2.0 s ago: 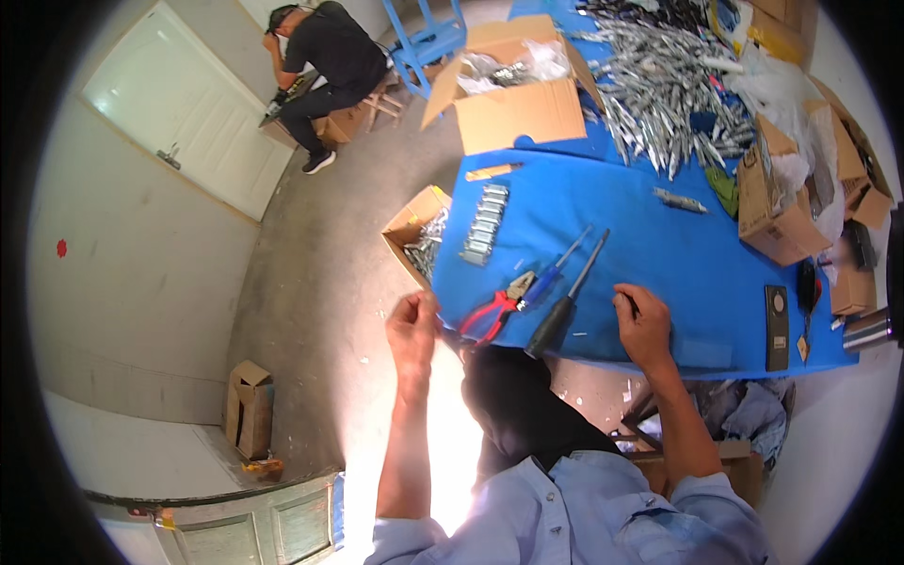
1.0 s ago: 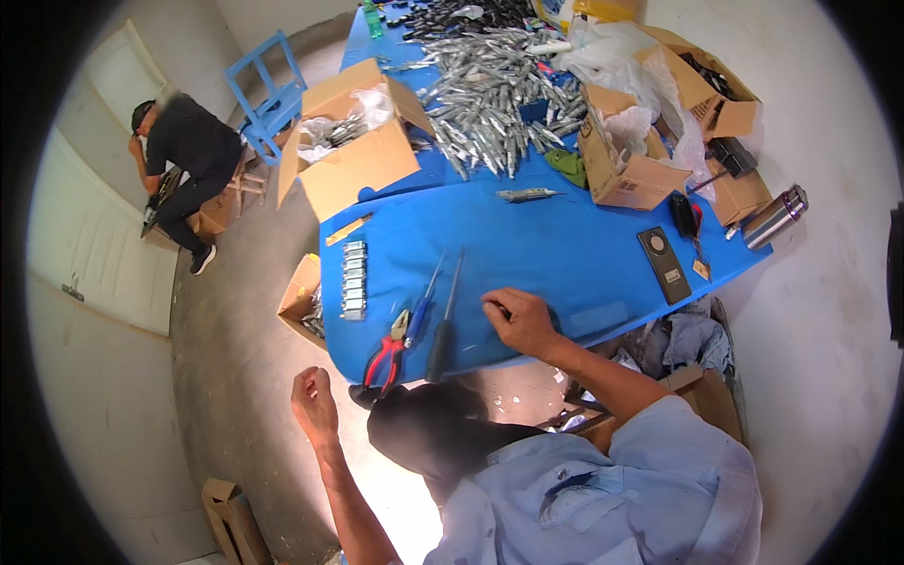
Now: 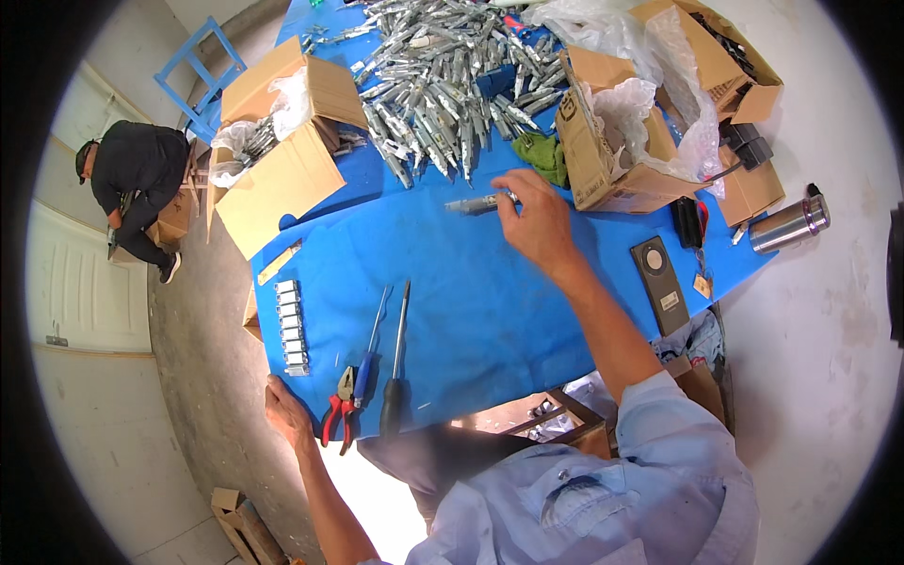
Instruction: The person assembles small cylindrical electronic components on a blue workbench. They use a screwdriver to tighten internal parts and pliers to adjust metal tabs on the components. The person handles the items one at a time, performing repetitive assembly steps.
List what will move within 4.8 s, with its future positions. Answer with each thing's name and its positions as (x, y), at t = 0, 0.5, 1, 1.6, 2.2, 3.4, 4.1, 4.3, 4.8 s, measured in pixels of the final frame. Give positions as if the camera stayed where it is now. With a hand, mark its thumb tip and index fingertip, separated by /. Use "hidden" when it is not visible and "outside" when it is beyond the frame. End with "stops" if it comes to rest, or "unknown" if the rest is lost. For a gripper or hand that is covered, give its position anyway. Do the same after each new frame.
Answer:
silver cylindrical metal component: (482, 203) (474, 206) (463, 226) (460, 226) (459, 224) (458, 224) (467, 228) stops
small white plastic scrap: hidden hidden hidden hidden (394, 150) (394, 150) (394, 150) (393, 158) (366, 200)
left hand: (269, 375)/(285, 386) (265, 380)/(281, 394) (265, 382)/(279, 396) (265, 380)/(282, 396) (268, 379)/(282, 394) (265, 380)/(278, 396) (386, 182)/(381, 159) (392, 169)/(389, 148) (362, 183)/(362, 188)
right hand: (500, 196)/(495, 188) (483, 213)/(480, 203) (466, 234)/(467, 224) (463, 237)/(464, 228) (463, 233)/(464, 225) (464, 226)/(468, 221) (472, 197)/(476, 207) stops

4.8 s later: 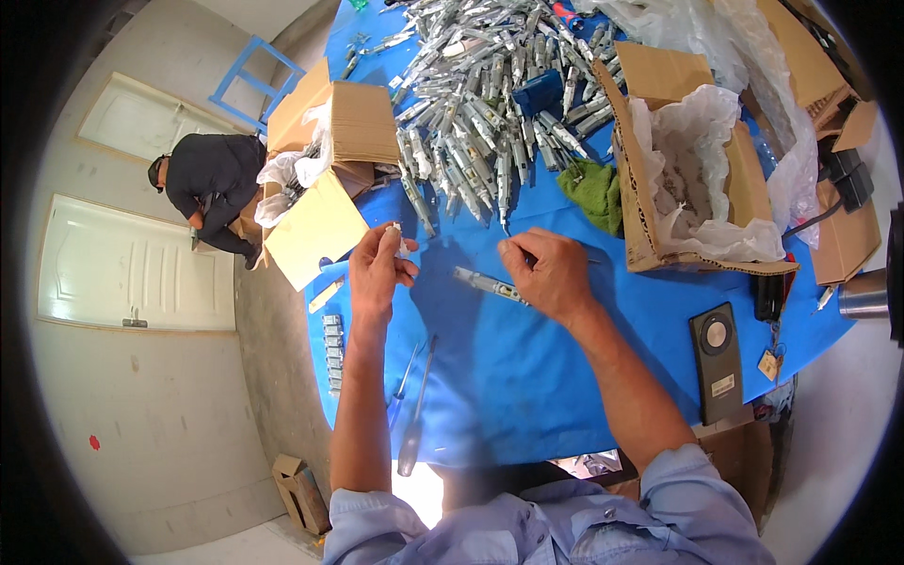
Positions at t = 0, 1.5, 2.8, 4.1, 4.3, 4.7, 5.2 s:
silver cylindrical metal component: (493, 285) (493, 285) (493, 285) (455, 317) (443, 338) (450, 335) (469, 341)
black-handled screwdriver: (418, 412) (418, 412) (418, 412) (418, 412) (418, 412) (418, 419) (418, 436)
left hand: (393, 227)/(400, 226) (487, 361)/(474, 324) (496, 379)/(491, 367) (430, 318)/(443, 324) (415, 339)/(417, 330) (424, 448)/(403, 434) (417, 462)/(408, 456)
right hand: (507, 244)/(515, 257) (473, 235)/(482, 245) (510, 218)/(514, 236) (479, 319)/(468, 301) (468, 341)/(460, 327) (475, 336)/(470, 325) (490, 349)/(490, 326)

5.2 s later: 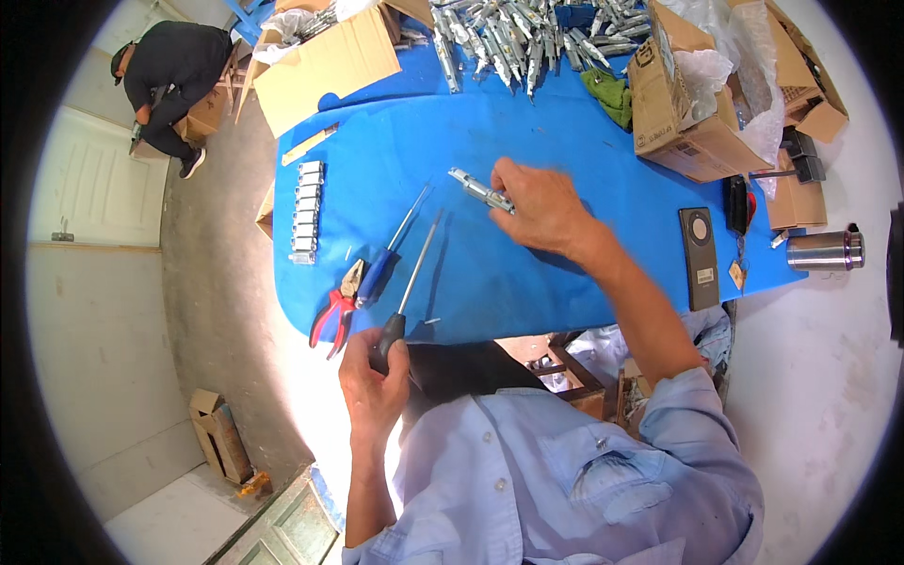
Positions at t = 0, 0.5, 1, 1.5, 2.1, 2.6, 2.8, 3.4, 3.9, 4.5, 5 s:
silver cylindrical metal component: (483, 192) (493, 233) (493, 242) (493, 242) (492, 246) (491, 245) (491, 245) (490, 246) (493, 238) (501, 273) (530, 330)
black-handled screwdriver: (401, 309) (415, 334) (424, 341) (423, 335) (423, 328) (408, 313) (408, 311) (405, 304) (424, 269) (372, 337) (420, 416)
left hand: (397, 343)/(384, 337) (409, 371)/(394, 344) (413, 378)/(408, 351) (411, 374)/(408, 345) (405, 370)/(405, 340) (387, 351)/(386, 322) (380, 348)/(383, 318) (372, 340)/(377, 308) (392, 299)/(399, 275) (342, 379)/(338, 348) (394, 446)/(394, 425)
right hand: (497, 209)/(501, 185) (491, 257)/(506, 232) (500, 256)/(503, 239) (496, 257)/(499, 239) (492, 261)/(503, 248) (491, 266)/(501, 252) (492, 266)/(501, 252) (491, 267)/(500, 252) (494, 263)/(502, 256) (512, 295)/(520, 278) (524, 345)/(524, 339)

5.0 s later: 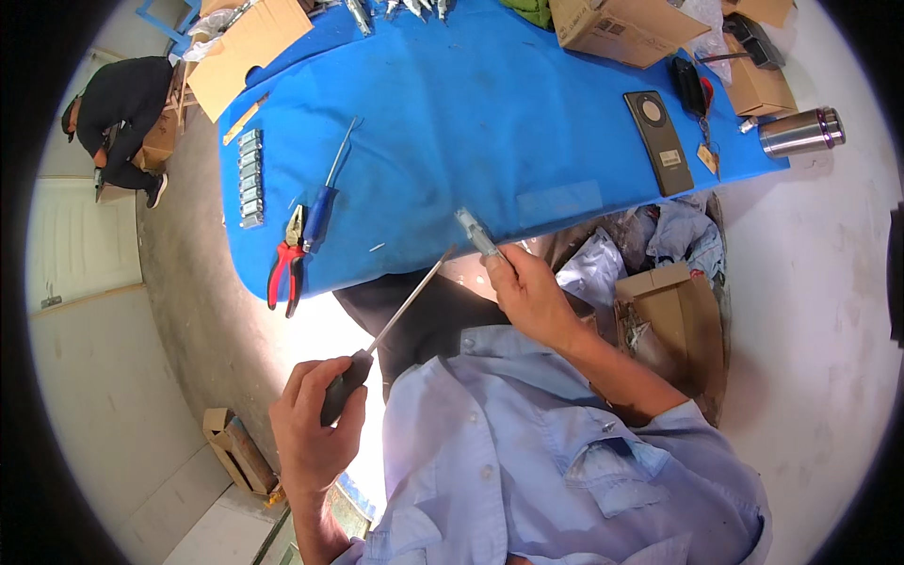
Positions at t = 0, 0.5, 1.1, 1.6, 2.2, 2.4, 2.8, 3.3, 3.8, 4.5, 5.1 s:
silver cylindrical metal component: (480, 237) (467, 245) (458, 249) (452, 252) (452, 252) (452, 249) (452, 250) (451, 252) (452, 251) (456, 250) (461, 240)
black-handled screwdriver: (371, 347) (378, 345) (378, 343) (377, 339) (367, 335) (366, 337) (371, 341) (375, 342) (368, 337) (372, 336) (384, 320)
left hand: (356, 390)/(346, 362) (363, 391)/(357, 356) (364, 387)/(369, 345) (356, 387)/(370, 338) (350, 380)/(360, 338) (353, 383)/(360, 340) (350, 387)/(362, 344) (358, 384)/(363, 339) (356, 372)/(357, 342) (362, 375)/(360, 332) (366, 345)/(375, 320)
right hand: (482, 260)/(484, 256) (464, 262)/(471, 285) (455, 269)/(474, 274) (453, 273)/(475, 277) (449, 272)/(471, 278) (451, 270)/(471, 278) (451, 268)/(470, 278) (451, 272)/(470, 277) (452, 270)/(471, 275) (454, 265)/(473, 277) (455, 260)/(467, 279)

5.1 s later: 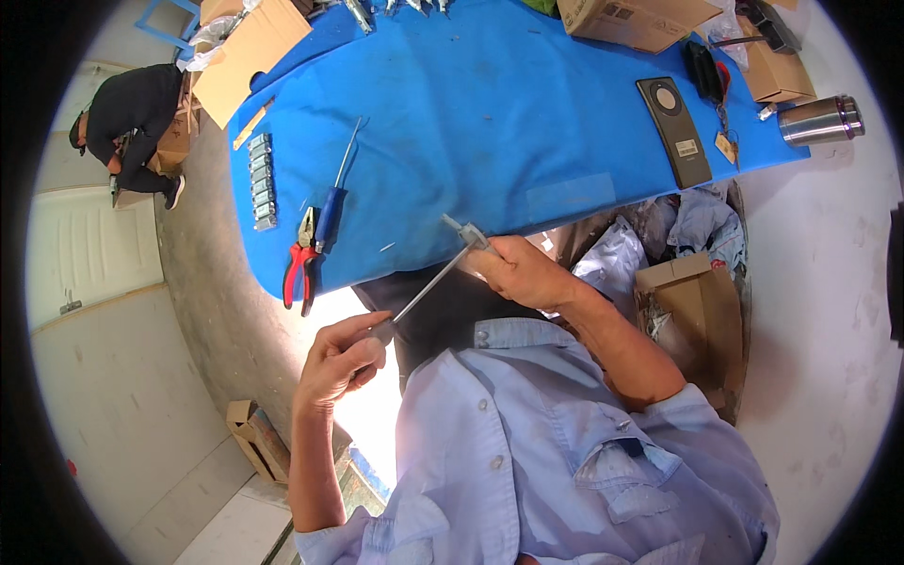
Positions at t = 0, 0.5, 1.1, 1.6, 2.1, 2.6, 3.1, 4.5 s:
silver cylindrical metal component: (472, 236) (474, 232) (499, 248) (484, 259) (475, 246) (465, 243) (452, 248) (441, 244)
black-handled screwdriver: (397, 318) (387, 331) (389, 363) (399, 368) (392, 359) (400, 358) (393, 361) (366, 354)
left hand: (379, 342)/(388, 317) (374, 371)/(370, 331) (390, 398)/(374, 363) (397, 404)/(381, 370) (390, 393)/(377, 358) (393, 396)/(383, 360) (385, 400)/(379, 361) (353, 402)/(352, 355)
right hand: (466, 257)/(479, 275) (470, 250)/(476, 274) (505, 244)/(477, 241) (490, 262)/(488, 243) (482, 253)/(491, 239) (473, 254)/(473, 248) (466, 268)/(463, 265) (457, 265)/(466, 272)

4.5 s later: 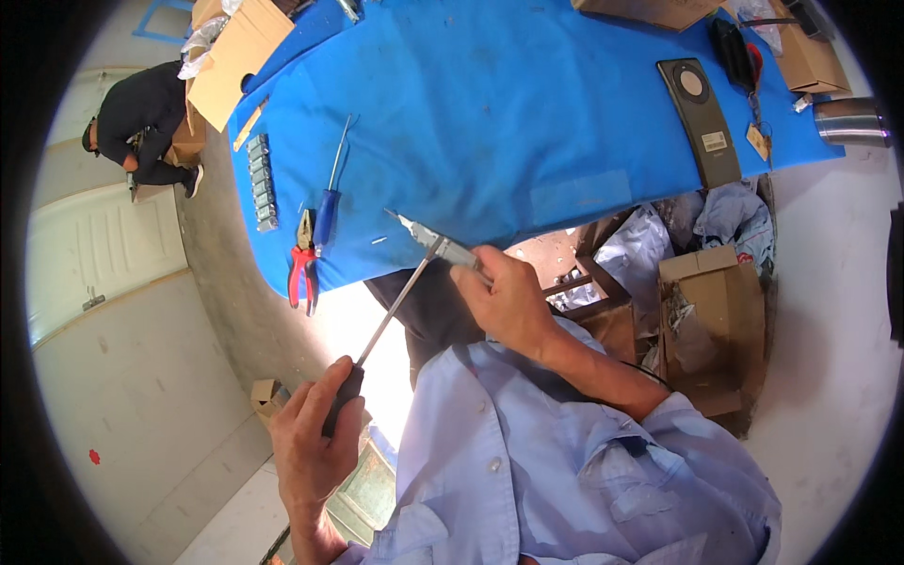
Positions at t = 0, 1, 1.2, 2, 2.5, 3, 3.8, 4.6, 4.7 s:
silver cylindrical metal component: (441, 244) (442, 241) (441, 243) (445, 239) (445, 245) (443, 252) (441, 238) (448, 229) (452, 226)
black-handled screwdriver: (360, 362) (386, 370) (387, 373) (369, 363) (370, 362) (372, 373) (358, 349) (386, 341) (391, 340)
left hand: (348, 407)/(345, 364) (370, 416)/(375, 372) (375, 415)/(377, 373) (369, 398)/(359, 362) (369, 397)/(359, 359) (371, 407)/(362, 372) (346, 390)/(345, 361) (381, 378)/(376, 344) (385, 377)/(380, 344)
right hand: (457, 268)/(468, 273) (460, 266)/(477, 271) (459, 266)/(476, 271) (460, 262)/(474, 266) (462, 268)/(474, 257) (459, 271)/(472, 256) (455, 268)/(469, 262) (458, 259)/(476, 257) (466, 253)/(481, 254)

